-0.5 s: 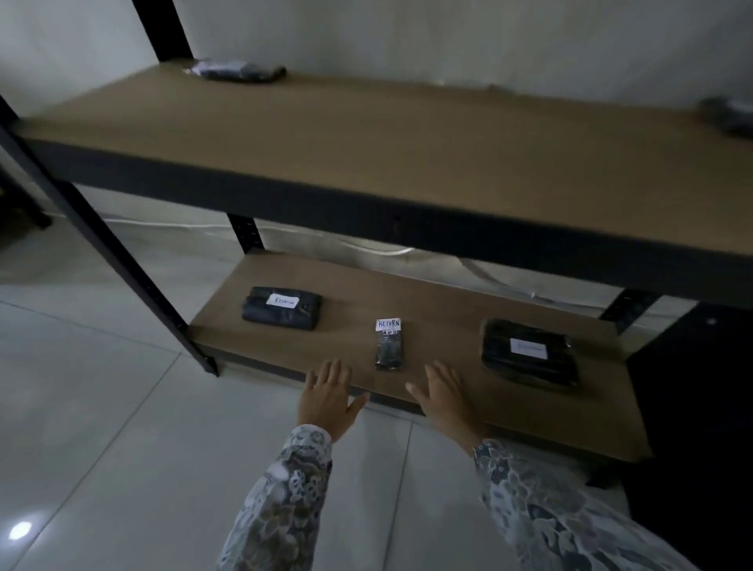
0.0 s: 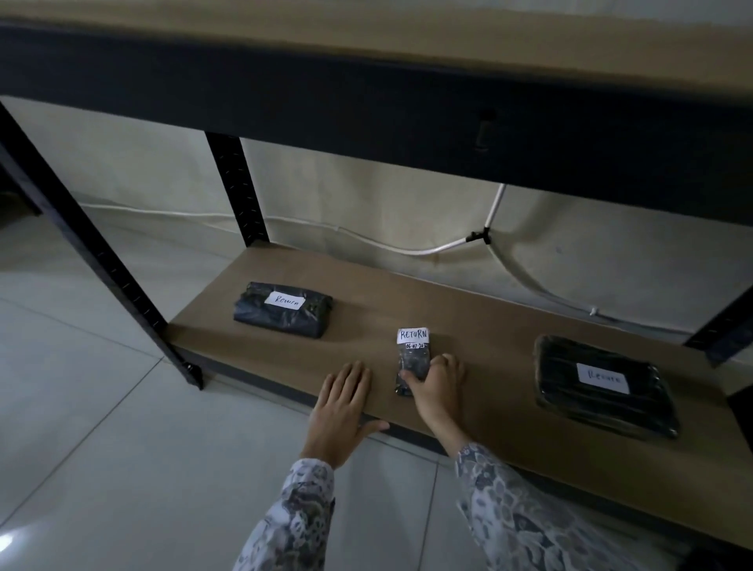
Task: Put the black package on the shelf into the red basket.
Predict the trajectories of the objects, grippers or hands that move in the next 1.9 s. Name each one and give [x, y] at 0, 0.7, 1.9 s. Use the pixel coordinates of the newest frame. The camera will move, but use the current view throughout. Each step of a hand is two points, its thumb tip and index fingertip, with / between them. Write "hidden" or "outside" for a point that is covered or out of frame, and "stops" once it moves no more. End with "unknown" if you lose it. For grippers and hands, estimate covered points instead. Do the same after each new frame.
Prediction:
small narrow black package with a white RETURN label: [413, 361] [518, 447] hidden
left hand: [388, 410]/[359, 392] [357, 436]/[309, 449] unknown
right hand: [402, 370]/[426, 369] [541, 490]/[541, 452] unknown

